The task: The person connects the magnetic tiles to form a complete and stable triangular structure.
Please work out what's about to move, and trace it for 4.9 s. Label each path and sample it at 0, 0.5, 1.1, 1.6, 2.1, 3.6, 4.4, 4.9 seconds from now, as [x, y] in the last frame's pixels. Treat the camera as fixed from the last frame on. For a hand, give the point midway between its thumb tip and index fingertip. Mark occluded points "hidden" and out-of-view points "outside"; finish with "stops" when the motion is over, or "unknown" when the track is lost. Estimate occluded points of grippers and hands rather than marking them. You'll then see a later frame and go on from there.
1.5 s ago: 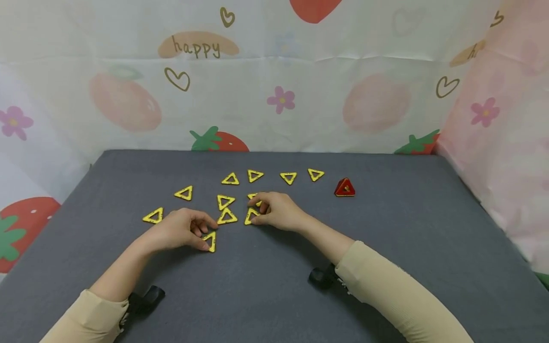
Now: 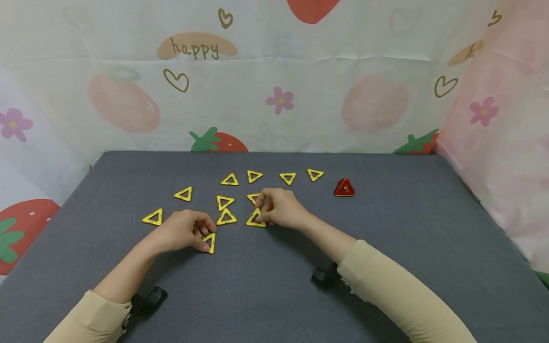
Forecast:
yellow and red triangular magnetic tile: [256, 220] [266, 253] [267, 260] stops
yellow and red triangular magnetic tile: [209, 243] [209, 242] [209, 243] [209, 242] [209, 242] [245, 249] [257, 251] [260, 251]
left hand: [215, 236] [215, 236] [214, 236] [214, 235] [214, 236] [244, 236] [259, 241] [257, 252]
right hand: [254, 212] [261, 242] [263, 249] stops

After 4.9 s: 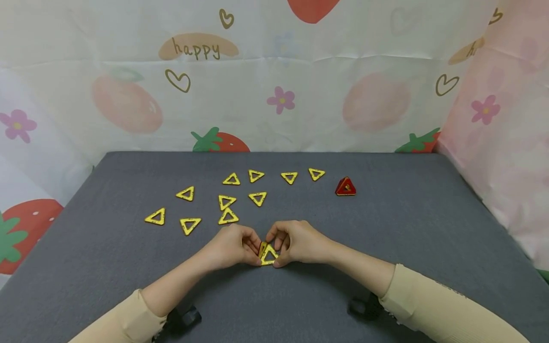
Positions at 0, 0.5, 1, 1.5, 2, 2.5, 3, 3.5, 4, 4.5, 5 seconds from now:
yellow and red triangular magnetic tile: [289, 177] [289, 177] [289, 177] [289, 177] [289, 177] [289, 177] [290, 178] [288, 179] [286, 180] [282, 191] [278, 221]
right hand: [267, 249] [267, 249] [266, 247] [271, 226] [285, 181] [287, 175] [285, 179] [283, 179] [283, 179] [278, 187] [274, 214]

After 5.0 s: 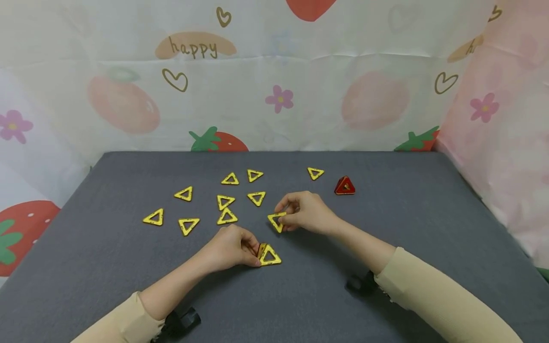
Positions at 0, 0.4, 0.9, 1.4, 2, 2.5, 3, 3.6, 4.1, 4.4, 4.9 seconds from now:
yellow and red triangular magnetic tile: [277, 221] [278, 240] [278, 245] [274, 248] [273, 249] stops
right hand: [273, 214] [273, 232] [274, 238] [269, 245] stops

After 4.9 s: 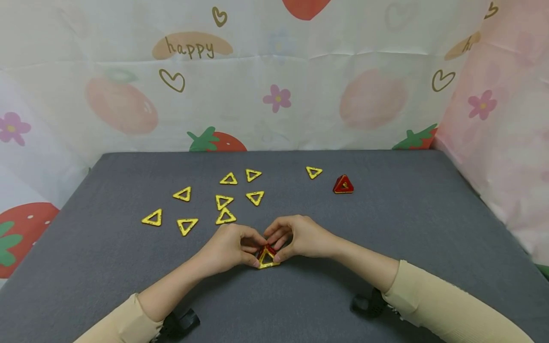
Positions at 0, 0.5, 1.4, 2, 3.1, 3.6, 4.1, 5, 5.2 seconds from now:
right hand: [266, 243] [266, 243] [269, 231] [264, 247] [284, 183] [300, 166] [305, 170] [302, 174] [299, 175]

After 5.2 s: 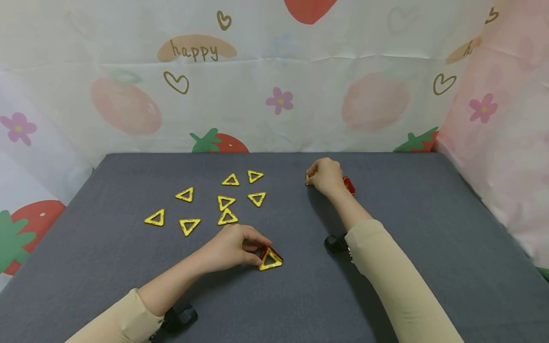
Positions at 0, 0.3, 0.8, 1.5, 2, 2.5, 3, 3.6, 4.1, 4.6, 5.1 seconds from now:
yellow and red triangular magnetic tile: [309, 177] [305, 184] [297, 191] [283, 216] [274, 247] [268, 261] stops
left hand: [265, 249] [265, 249] [265, 249] [266, 249] [266, 249] [265, 249] [266, 249] [257, 261] [260, 260] stops
right hand: [300, 177] [296, 183] [292, 191] [280, 209] [275, 239] [269, 255] stops

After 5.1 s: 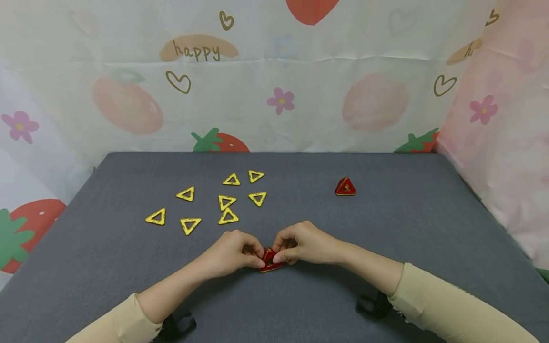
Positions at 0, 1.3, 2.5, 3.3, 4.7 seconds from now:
yellow and red triangular magnetic tile: [271, 266] [314, 194] [321, 190] stops
yellow and red triangular magnetic tile: [266, 256] [311, 186] [316, 185] stops
yellow and red triangular magnetic tile: [273, 254] [318, 185] [323, 184] stops
yellow and red triangular magnetic tile: [270, 261] [315, 190] [321, 187] stops
left hand: [262, 257] [305, 188] [309, 184] [306, 179] [229, 206]
right hand: [271, 254] [310, 186] [318, 181] [314, 172] [253, 191]

